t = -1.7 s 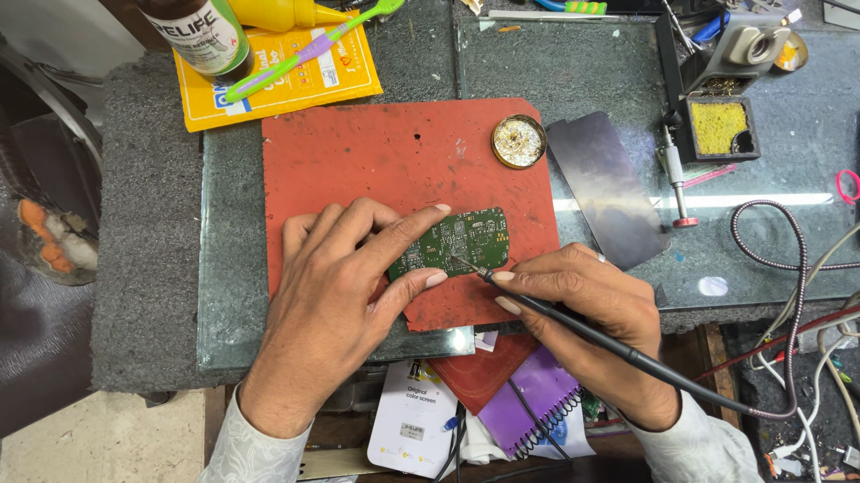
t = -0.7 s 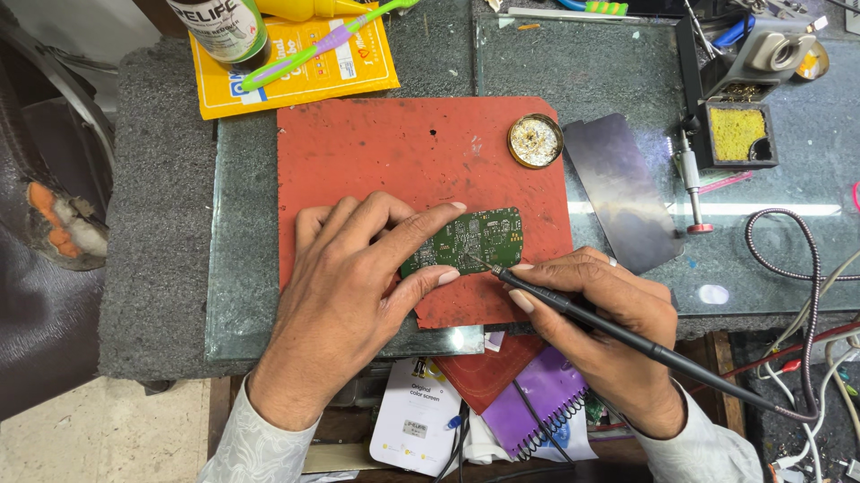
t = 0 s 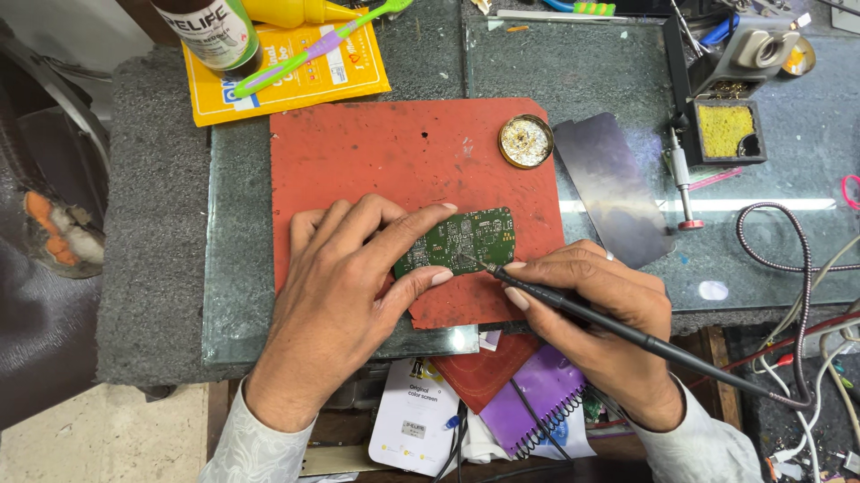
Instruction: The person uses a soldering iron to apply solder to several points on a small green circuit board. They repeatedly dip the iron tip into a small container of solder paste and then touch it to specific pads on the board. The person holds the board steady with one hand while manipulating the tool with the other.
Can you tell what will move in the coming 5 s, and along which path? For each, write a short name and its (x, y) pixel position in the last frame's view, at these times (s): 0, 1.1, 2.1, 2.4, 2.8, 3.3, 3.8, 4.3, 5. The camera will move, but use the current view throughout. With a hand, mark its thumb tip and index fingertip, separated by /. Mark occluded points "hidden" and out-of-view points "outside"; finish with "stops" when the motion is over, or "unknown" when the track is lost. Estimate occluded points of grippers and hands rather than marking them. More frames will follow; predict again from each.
black soldering iron: (607, 325) (602, 331) (602, 334) (600, 329) (594, 334) (602, 328) (601, 329) (595, 329) (592, 341)
left hand: (448, 283)/(447, 207) (450, 282)/(449, 207) (447, 282)/(449, 210) (445, 279)/(447, 205) (444, 278)/(448, 208) (433, 274)/(450, 204) (417, 268)/(448, 203) stops
right hand: (517, 294)/(518, 267) (509, 293)/(518, 264) (510, 294)/(514, 268) (510, 294)/(514, 265) (504, 306)/(505, 283) (509, 293)/(517, 266) (505, 295)/(512, 266) (504, 289)/(514, 263) (499, 296)/(510, 266)

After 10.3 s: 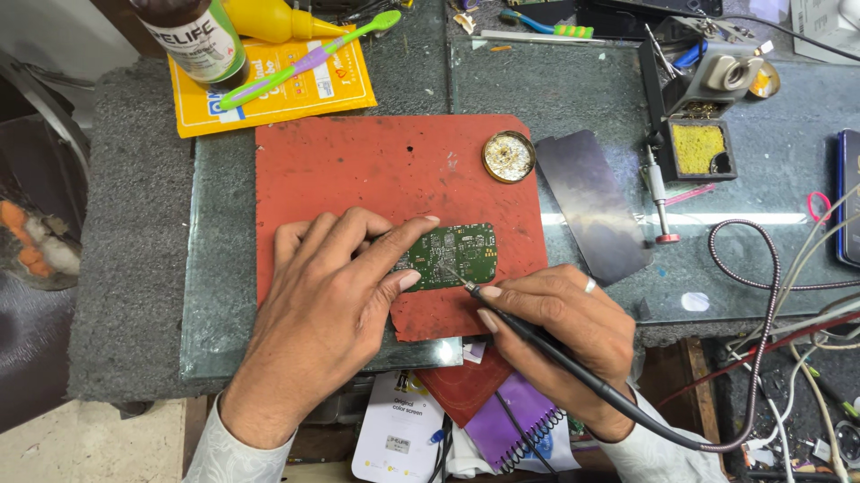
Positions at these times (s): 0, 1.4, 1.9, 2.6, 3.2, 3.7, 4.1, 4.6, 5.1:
black soldering iron: (568, 364) (551, 368) (541, 367) (548, 374) (554, 364) (599, 331) (620, 333) (613, 360) (655, 251)
left hand: (399, 284)/(430, 217) (402, 280)/(426, 217) (402, 283)/(426, 220) (406, 279)/(427, 219) (394, 284)/(413, 223) (427, 300)/(410, 209) (421, 278)/(411, 210) (423, 275)/(415, 212) (421, 276)/(418, 211)
right hand: (485, 308)/(492, 290) (483, 309)/(485, 290) (478, 320)/(478, 297) (475, 309)/(476, 293) (493, 313)/(502, 297) (535, 279)/(551, 252) (563, 267)/(577, 261) (562, 290)/(571, 281) (572, 207)/(569, 187)

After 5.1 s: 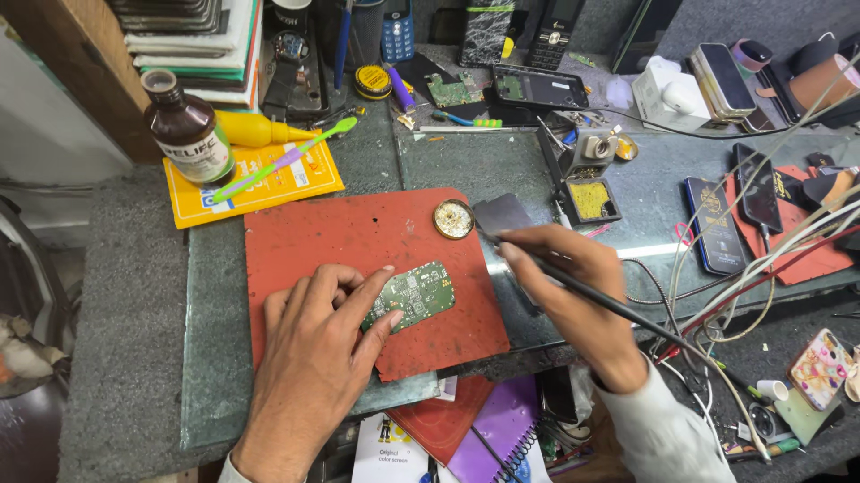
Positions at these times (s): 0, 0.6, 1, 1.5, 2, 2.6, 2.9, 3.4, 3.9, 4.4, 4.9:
black soldering iron: (571, 282) (522, 281) (513, 287) (519, 285) (519, 288) (526, 283) (538, 271) (536, 274) (540, 277) stops
left hand: (396, 325)/(388, 272) (401, 327)/(384, 272) (408, 339)/(380, 273) (406, 344)/(383, 282) (406, 344)/(383, 283) (403, 343)/(375, 288) (407, 340)/(378, 285) stops
right hand: (506, 255)/(502, 241) (469, 251)/(470, 227) (466, 255)/(468, 234) (469, 254)/(469, 231) (468, 256)/(467, 232) (477, 260)/(471, 237) (485, 243)/(474, 238) (481, 248)/(472, 232) (484, 249)/(475, 235) (480, 249)/(478, 238) (491, 246)/(489, 234)

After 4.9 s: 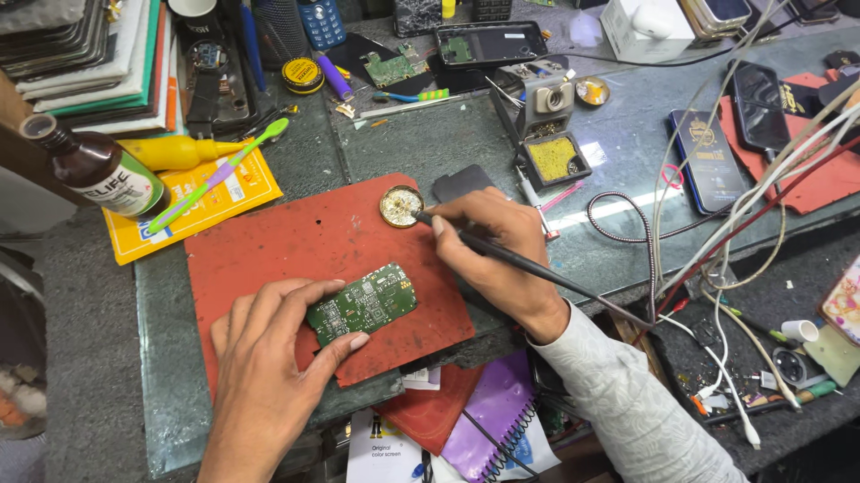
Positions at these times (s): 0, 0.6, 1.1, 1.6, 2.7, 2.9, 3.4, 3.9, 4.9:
black soldering iron: (504, 255) (517, 259) (520, 262) (518, 259) (550, 256) (513, 277) (509, 287) (507, 287) (517, 304)
small green circuit board: (363, 305) (358, 308) (354, 305) (341, 303) (353, 306) (352, 306) (352, 305) (353, 306) (339, 307)
left hand: (366, 341)/(337, 286) (351, 350)/(329, 289) (342, 348)/(325, 285) (332, 337)/(317, 284) (347, 340)/(331, 282) (347, 342)/(331, 282) (347, 339)/(327, 275) (347, 342)/(323, 272) (340, 320)/(316, 261)
right hand: (441, 227)/(440, 214) (470, 216)/(455, 190) (469, 219)/(453, 202) (471, 221)/(455, 207) (513, 212)/(478, 218) (465, 247)/(460, 252) (459, 255)/(457, 250) (457, 256)/(455, 251) (465, 280)/(455, 281)

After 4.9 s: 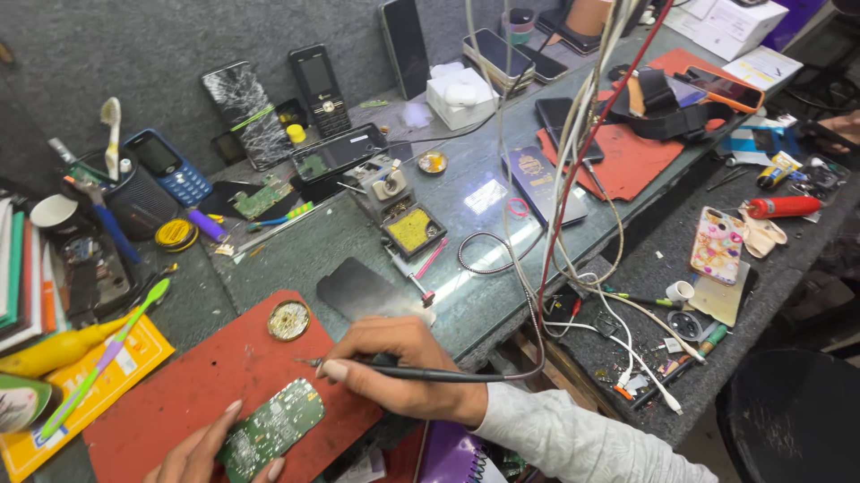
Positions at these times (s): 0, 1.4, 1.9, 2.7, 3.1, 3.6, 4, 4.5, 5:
black soldering iron: (396, 372) (435, 341) (404, 412) (413, 385) (410, 407) (387, 431) (376, 436) (381, 428) (388, 429)
small green circuit board: (271, 429) (290, 431) (298, 440) (280, 423) (287, 427) (287, 424) (290, 423) (295, 424) (298, 425)
left hand: (277, 442)/(235, 394) (295, 473)/(241, 415) (294, 468)/(248, 426) (268, 468)/(204, 420) (288, 470)/(236, 429) (287, 467)/(247, 416) (288, 467)/(250, 418) (292, 467)/(257, 424) (295, 468)/(260, 426)
right hand: (339, 370)/(337, 372) (383, 337)/(388, 313) (343, 408)/(349, 392) (356, 388)/(350, 371) (352, 408)/(354, 394) (338, 423)/(338, 407) (337, 424)/(329, 406) (340, 423)/(345, 403) (343, 426)/(350, 406)

